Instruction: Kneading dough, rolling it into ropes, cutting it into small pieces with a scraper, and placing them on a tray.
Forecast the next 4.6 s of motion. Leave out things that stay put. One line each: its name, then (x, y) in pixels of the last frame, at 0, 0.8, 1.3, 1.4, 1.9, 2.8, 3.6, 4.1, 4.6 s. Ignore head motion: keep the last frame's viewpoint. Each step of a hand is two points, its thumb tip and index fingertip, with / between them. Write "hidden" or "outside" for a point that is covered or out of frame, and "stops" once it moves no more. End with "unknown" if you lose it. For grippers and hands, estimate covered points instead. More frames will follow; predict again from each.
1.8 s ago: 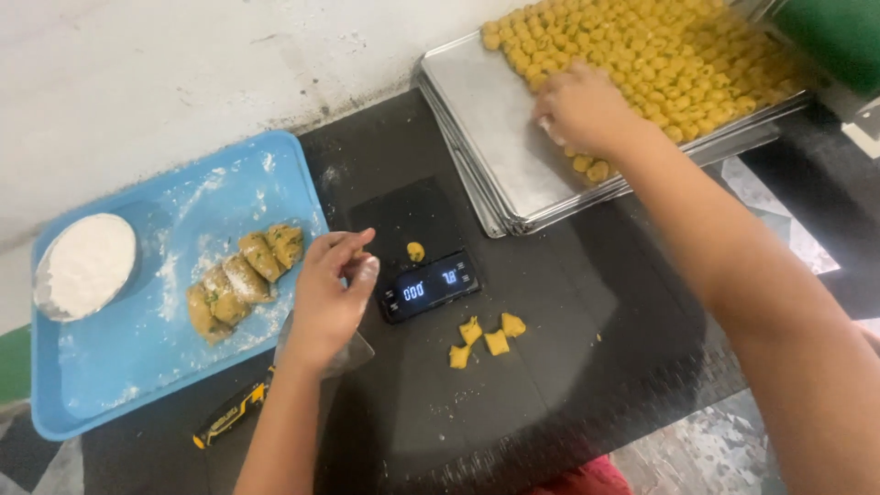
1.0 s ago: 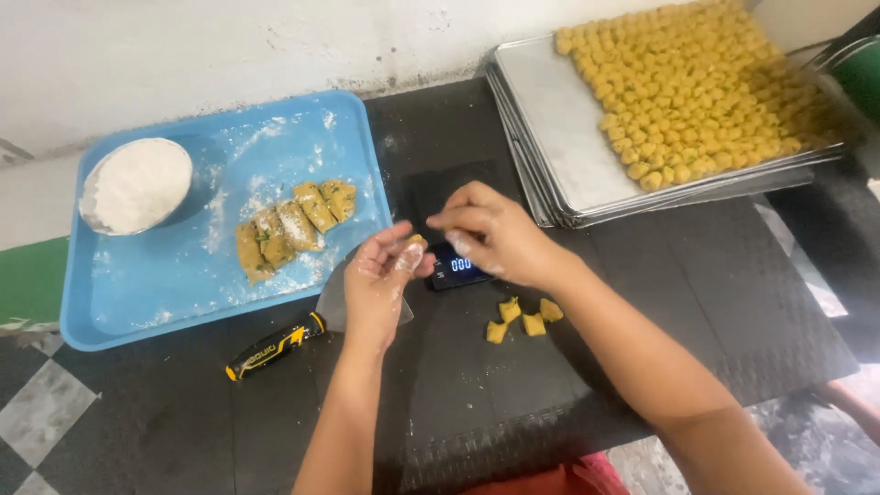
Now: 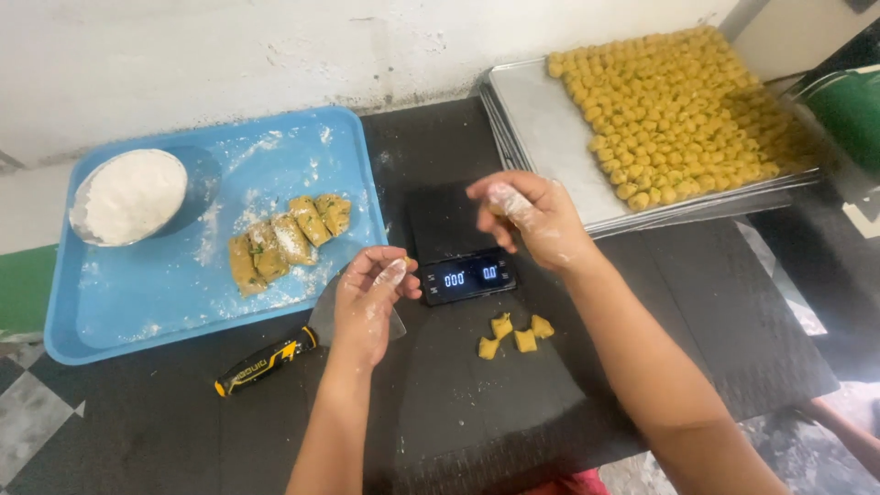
small yellow dough piece: (495, 208) (439, 228) hidden hidden hidden hidden hidden hidden hidden
small yellow dough piece: (488, 348) (488, 348) (488, 348) (488, 348) (488, 346) (449, 249) (464, 239) (473, 232) (463, 225)
tiny scrap of yellow dough: (410, 263) (386, 259) hidden hidden hidden (419, 248) (410, 251) (403, 253) hidden
left hand: (402, 263)/(403, 252) (375, 253)/(391, 239) (407, 259)/(417, 250) (439, 287)/(444, 280) (496, 361)/(492, 341) (422, 255)/(422, 233) (425, 267)/(421, 248) (410, 261)/(405, 244) (434, 270)/(431, 258)
right hand: (492, 188)/(478, 200) (482, 194)/(472, 177) (437, 236)/(430, 221) (441, 230)/(440, 221) (590, 128)/(598, 131) (520, 219)/(507, 213) (431, 265)/(424, 245) (471, 210)/(462, 208) (468, 202)/(464, 213)

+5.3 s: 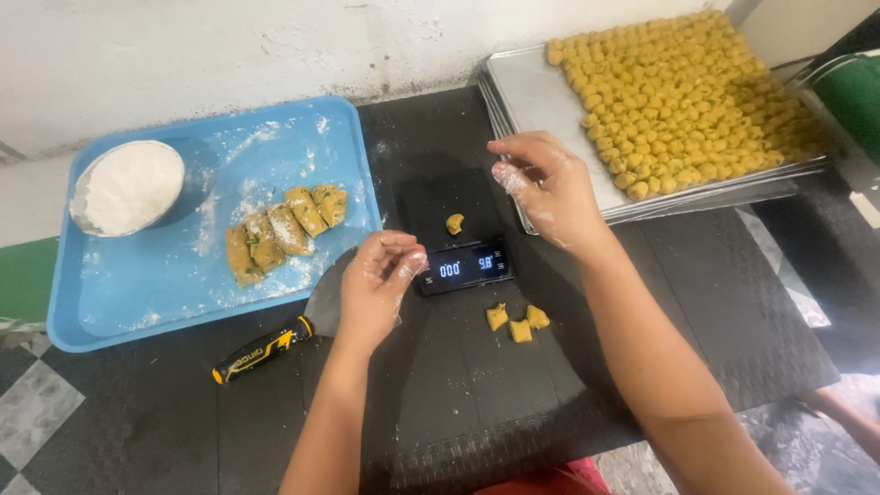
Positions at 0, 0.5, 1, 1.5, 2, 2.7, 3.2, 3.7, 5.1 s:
small yellow dough piece: (496, 316) (496, 316) (496, 316) (496, 316) (496, 316) (496, 316) (504, 311) (451, 209) hidden
left hand: (420, 253)/(415, 247) (427, 261)/(424, 250) (432, 264)/(429, 255) (429, 262)/(427, 252) (421, 255)/(422, 247) (430, 259)/(436, 252) (496, 324)/(490, 321) (430, 212)/(434, 189) (514, 348)/(510, 327)
right hand: (495, 168)/(493, 146) (493, 169)/(491, 150) (493, 169)/(490, 151) (493, 168)/(491, 151) (502, 162)/(500, 144) (460, 216)/(450, 201) (585, 89)/(588, 98) (605, 86)/(589, 77) (550, 125)/(537, 115)

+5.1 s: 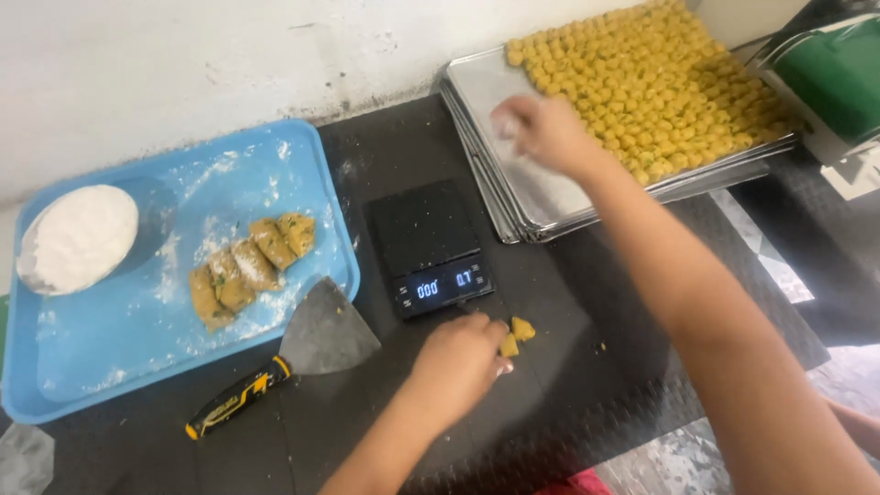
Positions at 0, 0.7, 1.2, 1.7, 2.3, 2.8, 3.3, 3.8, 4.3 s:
small yellow dough piece: (507, 345) (412, 233) hidden hidden hidden hidden hidden hidden hidden
small yellow dough piece: (523, 329) (523, 329) (523, 329) (523, 329) (523, 329) (523, 329) (480, 298) hidden hidden
tiny scrap of yellow dough: hidden (377, 228) hidden hidden hidden hidden hidden hidden (359, 283)
left hand: (501, 367)/(494, 345) (391, 245)/(386, 220) (349, 290)/(352, 277) (357, 294)/(355, 276) (365, 296)/(369, 286) (366, 296)/(363, 284) (421, 317)/(424, 300) (371, 303)/(361, 294) (353, 291)/(356, 281)
right hand: (514, 132)/(499, 123) (529, 97)/(527, 89) (397, 248)/(398, 226) (408, 277)/(399, 273) (530, 90)/(523, 81) (517, 260)/(508, 250) (474, 325)/(466, 299) (371, 324)/(368, 292) (408, 240)/(399, 241)

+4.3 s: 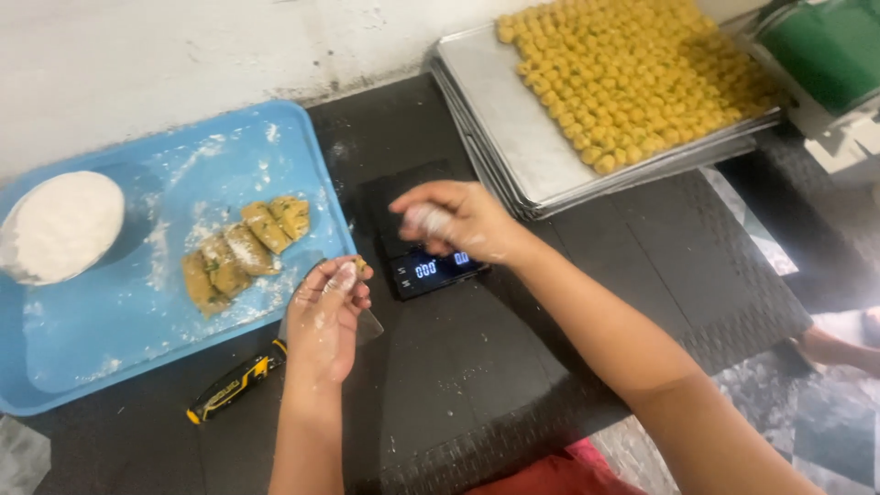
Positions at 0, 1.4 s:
left hand: (353, 270)/(355, 260) (360, 270)/(356, 281)
right hand: (409, 216)/(399, 218) (503, 62)/(478, 56)

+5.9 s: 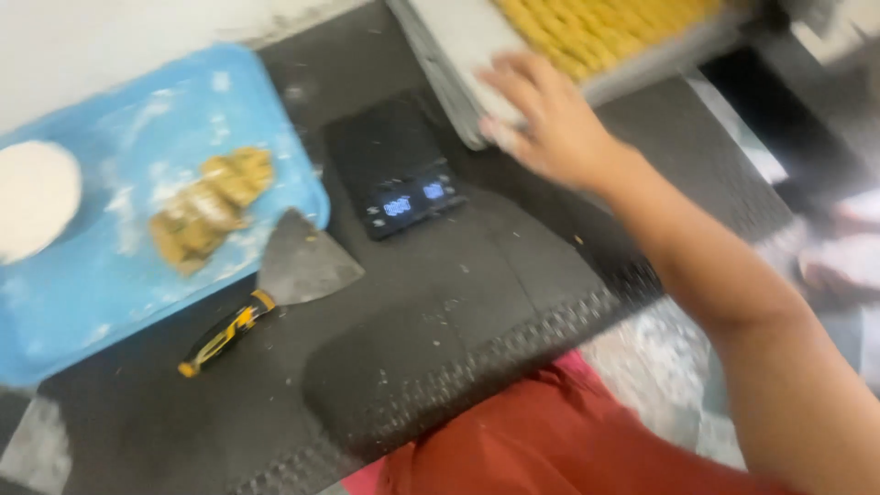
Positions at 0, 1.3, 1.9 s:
left hand: (109, 387)/(92, 345) (205, 168)/(205, 167) (216, 206)/(203, 190)
right hand: (487, 128)/(482, 73) (445, 264)/(417, 231) (508, 277)/(504, 245)

